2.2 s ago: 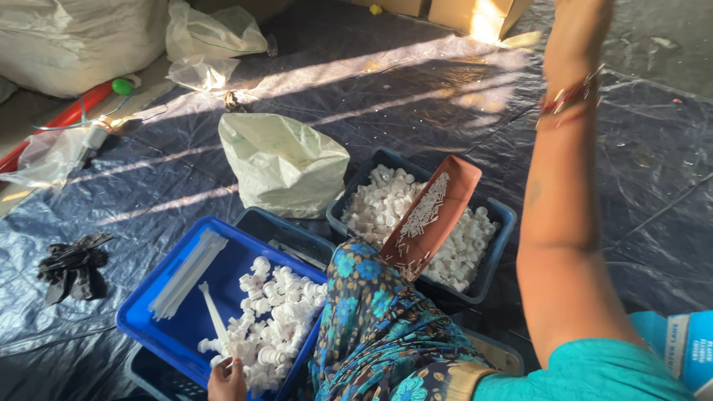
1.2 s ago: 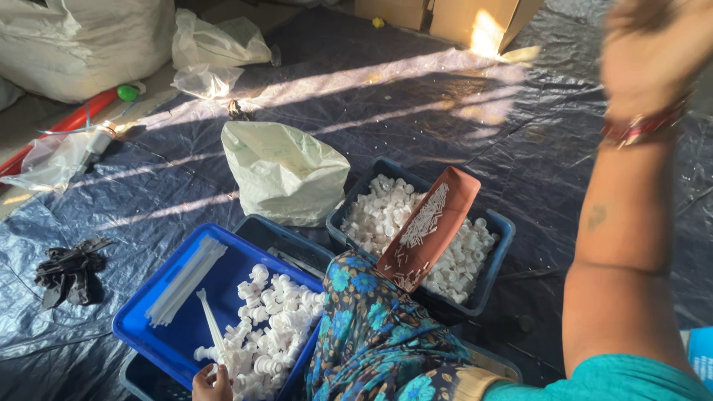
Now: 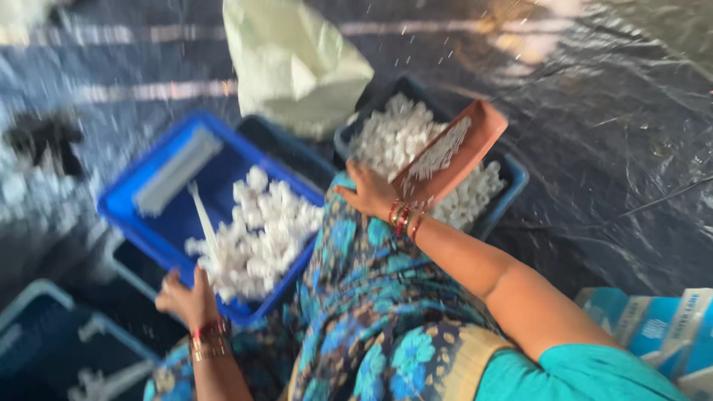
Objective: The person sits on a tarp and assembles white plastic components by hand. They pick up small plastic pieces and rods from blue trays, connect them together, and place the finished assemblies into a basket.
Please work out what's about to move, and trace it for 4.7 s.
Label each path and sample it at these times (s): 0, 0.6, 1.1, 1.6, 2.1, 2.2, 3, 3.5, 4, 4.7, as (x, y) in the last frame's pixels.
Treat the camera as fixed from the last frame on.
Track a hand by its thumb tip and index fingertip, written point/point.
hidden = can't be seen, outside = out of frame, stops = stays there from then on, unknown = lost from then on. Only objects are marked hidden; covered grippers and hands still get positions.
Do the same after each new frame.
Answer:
long white plastic lever rod: (205, 223) (205, 223) (205, 223) (205, 223) (205, 223) (205, 223) (191, 211) (183, 203) (209, 183) (244, 157)
left hand: (201, 267)/(173, 271) (195, 255)/(187, 257) (195, 256)/(187, 258) (199, 245)/(192, 246) (203, 250)/(192, 249) (203, 246)/(190, 249) (139, 204)/(140, 201) (164, 209)/(161, 207) (189, 214)/(184, 214) (196, 228)/(191, 228)
right hand: (335, 187)/(351, 154) (415, 42)/outside (376, 156)/(378, 153) outside (296, 127)/(280, 121) (242, 213)/(229, 196) (248, 222)/(232, 199) (190, 237)/(176, 235) (269, 229)/(254, 230) (239, 176)/(234, 180)

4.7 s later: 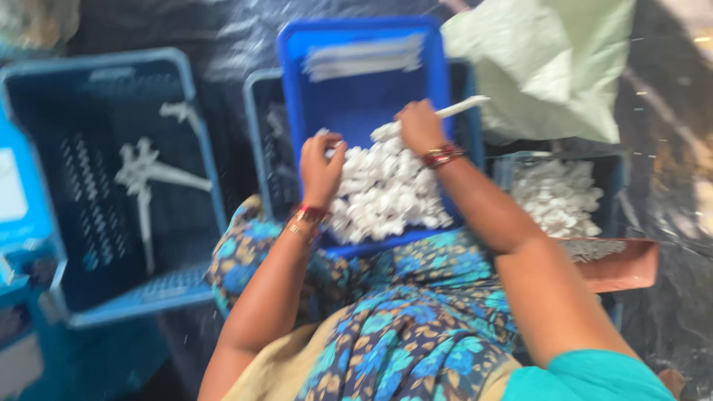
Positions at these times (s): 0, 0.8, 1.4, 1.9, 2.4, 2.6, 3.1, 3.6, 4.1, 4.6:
long white plastic lever rod: (432, 116) (431, 217) (634, 362) outside outside outside outside outside (552, 365) (531, 374)
white plastic threaded valve body: hidden (379, 175) (351, 255) (348, 307) (315, 274) (323, 277) (344, 291) (310, 271) (415, 299) (436, 340)
left hand: (343, 145)/(337, 140) (381, 186)/(391, 156) (372, 264)/(368, 235) (343, 290)/(347, 279) (304, 260)/(303, 247) (320, 268)/(319, 254) (345, 285)/(345, 269) (306, 267)/(303, 253) (416, 309)/(414, 295) (447, 348)/(450, 326)
right hand: (405, 122)/(396, 119) (401, 184)/(411, 179) (640, 374)/(644, 278) outside outside outside outside (702, 336)/outside (463, 329)/(469, 317) (457, 334)/(460, 325)

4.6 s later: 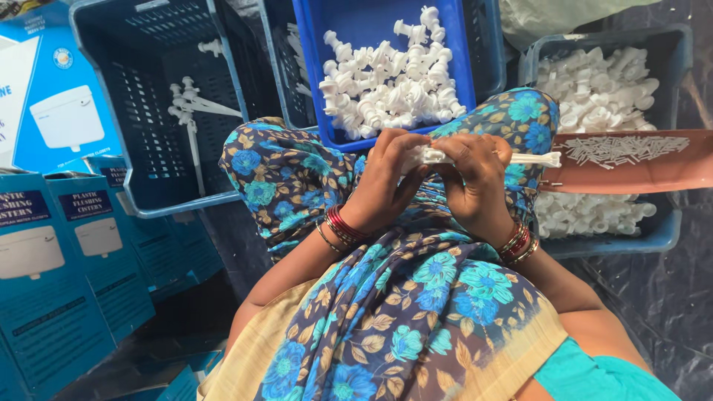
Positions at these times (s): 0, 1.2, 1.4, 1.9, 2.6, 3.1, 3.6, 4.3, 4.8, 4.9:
long white plastic lever rod: (492, 158) (497, 157) (494, 159) (504, 157) (509, 150) (500, 157) (498, 156) (498, 163) (516, 156) (517, 157)
white plastic threaded valve body: (412, 159) (415, 174) (415, 173) (418, 177) (409, 168) (390, 166) (395, 161) (416, 174) (424, 174) (424, 175)
left hand: (426, 171)/(423, 140) (429, 179)/(422, 156) (428, 181)/(423, 155) (425, 188)/(423, 161) (411, 178)/(413, 160) (394, 170)/(391, 155) (403, 166)/(399, 148) (431, 182)/(428, 155) stops
right hand: (439, 165)/(435, 144) (444, 178)/(433, 156) (445, 179)/(433, 155) (445, 180)/(434, 162) (434, 182)/(418, 158) (417, 183)/(418, 158) (419, 178)/(418, 153) (440, 178)/(439, 156) (451, 178)/(438, 158) (451, 179)/(438, 160)

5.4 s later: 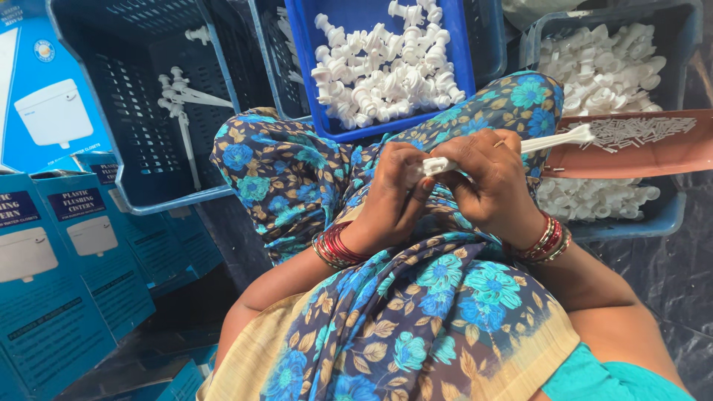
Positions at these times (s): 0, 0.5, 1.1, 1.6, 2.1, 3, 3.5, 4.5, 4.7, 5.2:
long white plastic lever rod: (513, 149) (522, 150) (491, 132) (428, 78) (429, 75) (443, 74) (512, 71) (498, 58) (500, 57) (513, 69)
white plastic threaded valve body: (421, 170) (425, 172) (380, 150) (345, 150) (353, 140) (354, 141) (393, 143) (406, 141) stops
left hand: (432, 179)/(424, 156) (433, 182)/(428, 156) (380, 146)/(386, 140) (326, 133)/(332, 125) (334, 117)/(340, 112) (339, 120)/(344, 112) (388, 135)/(393, 122) (416, 161)/(414, 120) (416, 159)/(412, 120) (408, 143)/(409, 126)
right hand: (448, 177)/(437, 156) (454, 178)/(440, 156) (494, 165)/(521, 138) (604, 130)/(642, 120) (548, 135)/(550, 134) (467, 121)/(471, 111) (421, 147)/(427, 139) (432, 149)/(432, 147) (429, 149)/(434, 145) (421, 159)/(424, 146)

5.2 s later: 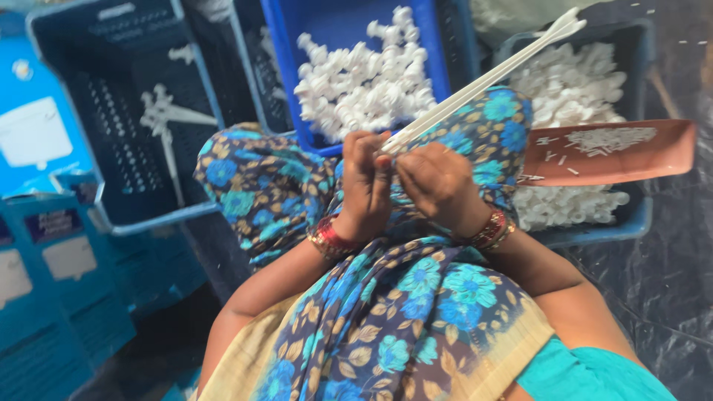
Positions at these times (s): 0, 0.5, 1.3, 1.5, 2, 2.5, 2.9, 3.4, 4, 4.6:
long white plastic lever rod: (479, 87) (457, 80) (463, 73) (472, 71) (482, 158) (462, 176) (467, 179) (457, 175) (333, 69) (271, 11)
white plastic threaded valve body: (381, 157) (386, 158) (403, 155) (404, 155) (397, 161) (384, 172) (394, 178) (384, 172) (281, 128) (263, 106)
left hand: (385, 157)/(386, 141) (376, 151)/(370, 131) (386, 159)/(383, 132) (388, 156)/(384, 133) (380, 158)/(380, 151) (379, 167)/(374, 157) (398, 190)/(384, 162) (387, 180)/(375, 159) (262, 104)/(256, 97) (239, 85)/(237, 80)
right hand: (399, 172)/(400, 160) (391, 161)/(388, 152) (398, 156)/(392, 151) (401, 157)/(394, 148) (393, 194)/(407, 143) (381, 200)/(389, 163) (388, 193)/(395, 166) (382, 183)/(388, 162) (649, 111)/outside outside

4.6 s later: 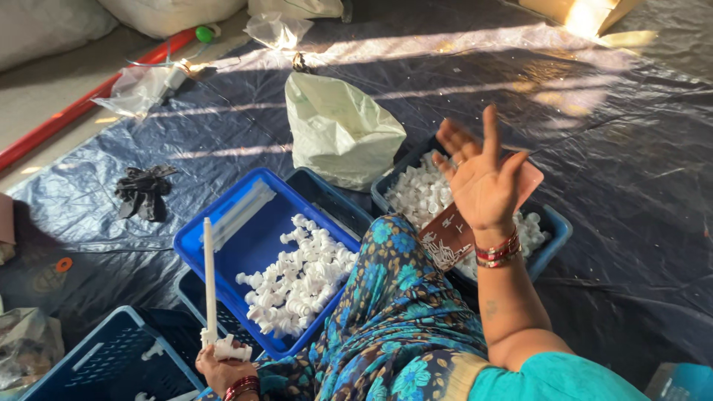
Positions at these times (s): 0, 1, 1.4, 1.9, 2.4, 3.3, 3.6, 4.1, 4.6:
long white plastic lever rod: (209, 281) (200, 283) (209, 281) (204, 286) (170, 298) outside stops
white plastic threaded valve body: (228, 350) (226, 353) (227, 354) (226, 356) (204, 367) outside stops
left hand: (207, 347)/(204, 344) (207, 349)/(208, 340) (208, 351)/(204, 347) (208, 353)/(206, 351) (186, 361)/(178, 366) (189, 340)/(179, 340) (234, 298)/(225, 299) (241, 284)/(237, 289) (260, 275)/(258, 278)
right hand: (532, 157)/(492, 108) (486, 189)/(445, 210) (376, 239)/(380, 241) (365, 254)/(377, 252) (366, 254)/(377, 253) (330, 399)/(299, 386) outside (300, 246)/(289, 229) (254, 217)/(236, 198)

